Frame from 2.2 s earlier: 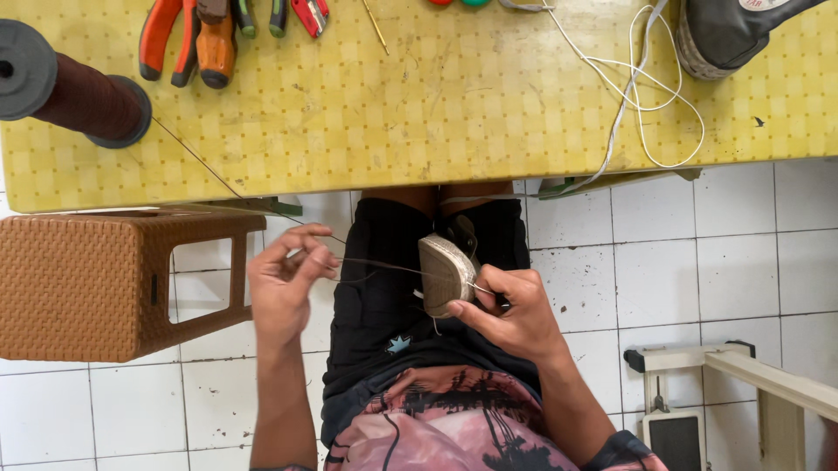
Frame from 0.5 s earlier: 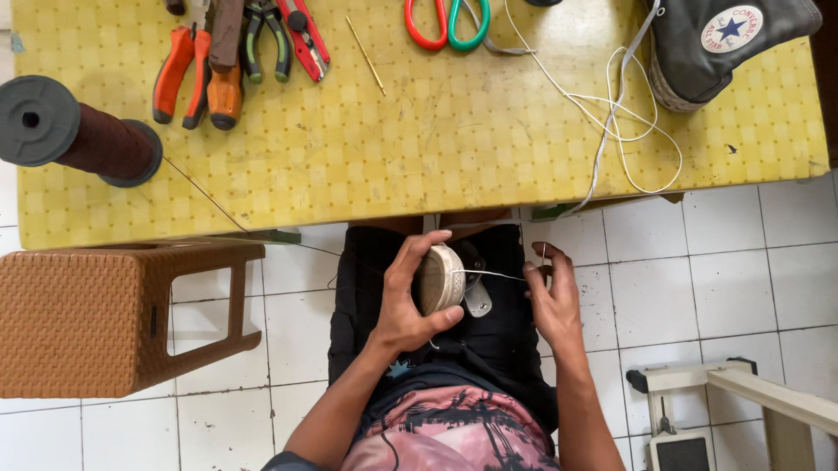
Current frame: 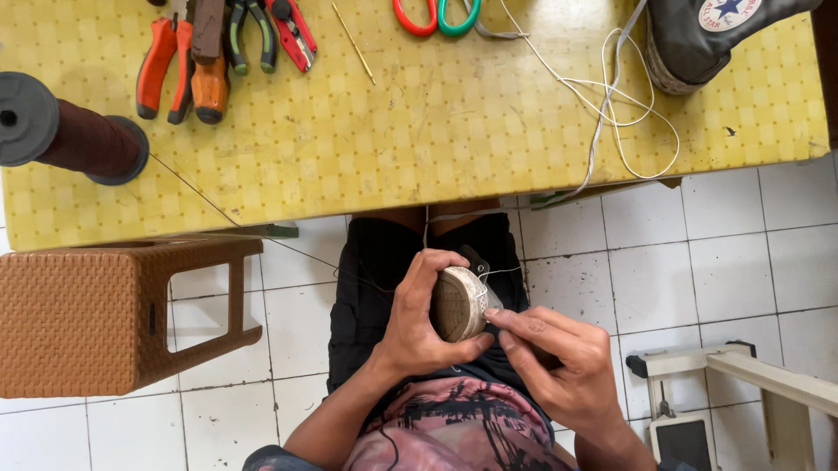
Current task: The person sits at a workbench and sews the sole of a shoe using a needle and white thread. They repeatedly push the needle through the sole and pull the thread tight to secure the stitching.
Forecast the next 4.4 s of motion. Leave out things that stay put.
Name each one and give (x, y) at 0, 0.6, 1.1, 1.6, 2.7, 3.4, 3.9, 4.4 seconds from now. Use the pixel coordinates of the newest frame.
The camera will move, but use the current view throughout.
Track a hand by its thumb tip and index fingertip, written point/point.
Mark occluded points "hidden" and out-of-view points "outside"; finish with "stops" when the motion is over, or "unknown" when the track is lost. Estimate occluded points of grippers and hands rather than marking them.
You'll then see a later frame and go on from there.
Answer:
black high-top sneaker: (460, 301) (469, 317) (478, 321) (487, 315) (465, 303) (448, 307) (432, 294) (431, 292)
wooden-handled stitching awl: (530, 344) (552, 360) (559, 361) (558, 328) (530, 314) (498, 307) (475, 304) hidden
dark brown sewing thread: (308, 256) (315, 256) (318, 256) (319, 255) (310, 253) (317, 275) (311, 251) (307, 253)
left hand: (489, 337)/(465, 270) (499, 354)/(475, 285) (509, 358)/(487, 287) (512, 351)/(499, 282) (497, 356)/(484, 252) (411, 336)/(422, 344) (441, 314)/(454, 306) (433, 320)/(449, 308)
right hand: (504, 332)/(488, 312) (517, 343)/(494, 329) (532, 346)/(511, 333) (532, 326)/(496, 311) (507, 315)/(506, 287) (497, 313)/(519, 311) (481, 311)/(502, 313) (493, 287)/(481, 298)

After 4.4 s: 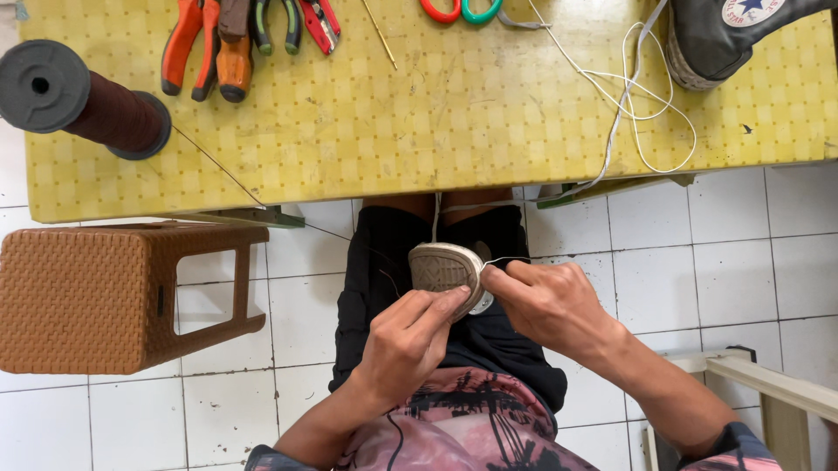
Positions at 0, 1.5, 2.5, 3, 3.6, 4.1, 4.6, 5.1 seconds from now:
black high-top sneaker: (448, 275) (454, 280) (456, 277) (451, 277) (469, 280) (442, 275) (460, 282) (472, 285)
wooden-handled stitching awl: hidden (530, 299) (584, 330) (553, 313) (564, 299) (542, 301) hidden hidden
white sewing thread: (505, 259) (511, 270) (513, 255) (506, 248) (518, 270) (475, 281) (497, 264) (522, 285)
dark brown sewing thread: (327, 232) (325, 232) (328, 242) (325, 238) (334, 242) (325, 239) (324, 239) (355, 253)
left hand: (449, 303)/(466, 290) (432, 305)/(438, 309) (478, 297)/(467, 263) (467, 297)/(455, 263) (481, 300)/(451, 308) (422, 272)/(405, 287) (443, 290)/(420, 322) (321, 267)/(313, 298)
right hand: (508, 274)/(496, 283) (548, 264)/(544, 270) (542, 352)/(544, 250) (514, 293)/(523, 240) (529, 288)/(529, 251) (498, 299)/(504, 316) (456, 301)/(467, 249) (485, 292)/(539, 311)

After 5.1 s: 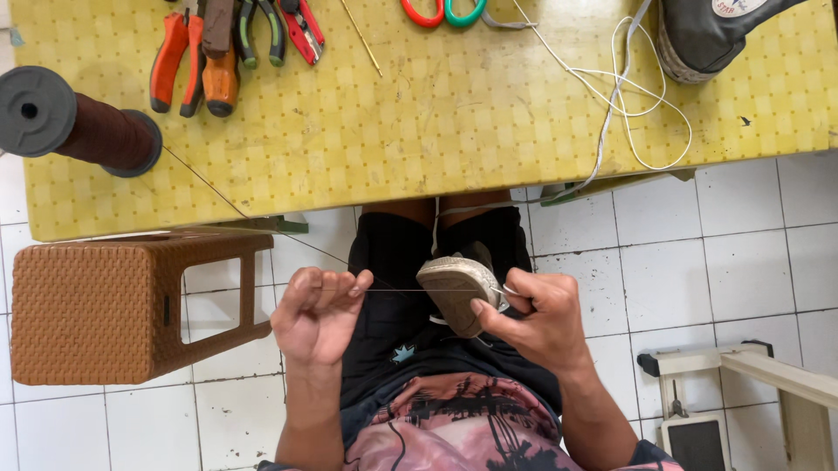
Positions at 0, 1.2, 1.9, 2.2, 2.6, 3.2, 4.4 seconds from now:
black high-top sneaker: (461, 292) (432, 283) (440, 280) (443, 279) (445, 283) (445, 286) (479, 292)
wooden-handled stitching awl: hidden hidden hidden hidden (510, 325) (516, 324) (543, 314)
white sewing thread: (511, 290) (469, 301) (476, 277) (507, 261) stops
dark brown sewing thread: (343, 263) (314, 253) (314, 247) (312, 247) (319, 248) (313, 248) (323, 252)
left hand: (309, 278)/(303, 309) (435, 301)/(434, 303) (459, 309)/(442, 247) (454, 308)/(435, 244) (454, 313)/(438, 249) (462, 317)/(440, 251) (505, 320)/(491, 257)
right hand: (473, 298)/(528, 316) (447, 289)/(498, 325) (478, 304)/(473, 304) (578, 237)/(581, 216) (476, 310)/(467, 296) (485, 309)/(472, 301) (515, 301)/(499, 300)

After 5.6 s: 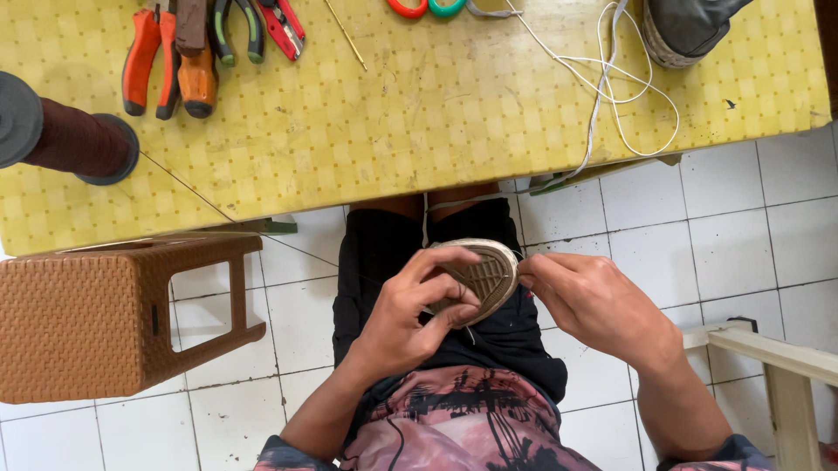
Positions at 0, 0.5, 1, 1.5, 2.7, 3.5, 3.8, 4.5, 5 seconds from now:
black high-top sneaker: (479, 277) (472, 273) (459, 268) (476, 277) (456, 279) (447, 272) stops
wooden-handled stitching awl: hidden hidden hidden hidden (532, 295) (538, 315) (563, 297) (597, 273) hidden
white sewing thread: (521, 255) (521, 255) (521, 255) (521, 255) (510, 275) (495, 281) (492, 270) (533, 250) (497, 277)
left hand: (479, 306)/(474, 303) (485, 274)/(484, 278) (487, 293)/(481, 297) (506, 301)/(476, 292) (422, 298)/(440, 298) (458, 283)/(460, 263) (461, 289)/(459, 266) (464, 291)/(465, 264) (450, 286)/(463, 267)
right hand: (525, 275)/(535, 289) (517, 273)/(518, 290) (518, 282)/(513, 284) (528, 279)/(506, 277) (551, 262)/(548, 268) (511, 330)/(501, 291) (503, 295)/(493, 284) (576, 259)/(584, 245) (451, 285)/(469, 232)

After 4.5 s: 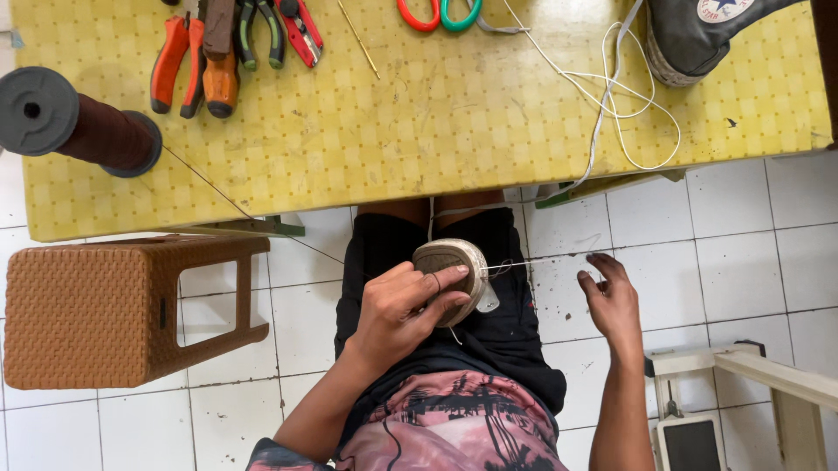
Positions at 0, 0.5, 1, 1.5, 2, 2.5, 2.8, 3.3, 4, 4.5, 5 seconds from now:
black high-top sneaker: (454, 277) (456, 273) (458, 287) (456, 274) (441, 261) (440, 259) (441, 258) (440, 257) (435, 256) (442, 270) (468, 245)
wooden-handled stitching awl: (601, 287) hidden hidden hidden hidden hidden hidden (491, 276) (487, 276) (484, 293) (561, 258)
white sewing thread: (537, 260) (494, 279) (505, 296) (484, 287) (470, 242) (463, 262) (466, 257) (473, 256) (470, 255) (481, 289) (511, 233)
dark brown sewing thread: (317, 250) (329, 254) (353, 254) (326, 247) (323, 244) (321, 246) (323, 247) (321, 248) (317, 245) (308, 242) (258, 204)
left hand: (467, 294)/(468, 267) (453, 288)/(466, 270) (334, 245)/(343, 249) (438, 277)/(445, 271) (443, 257)/(439, 250) (437, 258)/(435, 248) (441, 254)/(438, 251) (440, 257)/(442, 253) (430, 270)/(436, 237) (452, 306)/(426, 218) (467, 281)/(412, 154)
right hand: (580, 271)/(588, 258) (454, 288)/(474, 237) (470, 294)/(476, 255) (453, 293)/(485, 304) (441, 277)/(466, 240) (425, 279)/(454, 271) (431, 274)/(461, 267) (440, 269)/(469, 266) (437, 270)/(460, 257) (447, 298)/(449, 287) (506, 254)/(518, 196)

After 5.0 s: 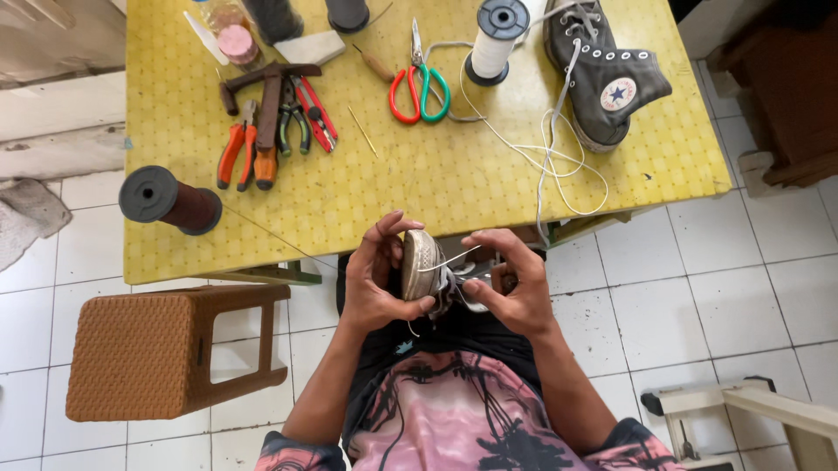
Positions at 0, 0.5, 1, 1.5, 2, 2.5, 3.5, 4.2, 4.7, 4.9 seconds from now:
black high-top sneaker: (439, 272) (443, 216) (449, 201) (448, 202) (442, 207) (427, 220) (423, 237) (423, 247) (405, 247) (395, 243)
white sewing thread: (452, 258) (464, 174) (459, 175) (459, 176) (467, 179) (486, 195) stops
dark brown sewing thread: (295, 247) (281, 231) (285, 228) (284, 226) (284, 216) (281, 210) (291, 212) (288, 209) (275, 208) (263, 204)
left hand: (439, 298)/(398, 211) (380, 162)/(363, 142) (406, 174)/(366, 130) (415, 187)/(364, 134) (415, 204)/(378, 156) (399, 215)/(374, 163) (413, 218)/(398, 172) (437, 258)/(410, 200) (421, 253)/(403, 197) (401, 245)/(391, 199)
right hand: (466, 278)/(472, 236) (476, 254)/(504, 174) (480, 189)/(490, 161) (472, 198)/(485, 167) (462, 211)/(483, 177) (449, 229)/(468, 199) (436, 256)/(452, 238) (460, 240)/(462, 222) (420, 248)/(414, 205) (409, 253)/(406, 211)

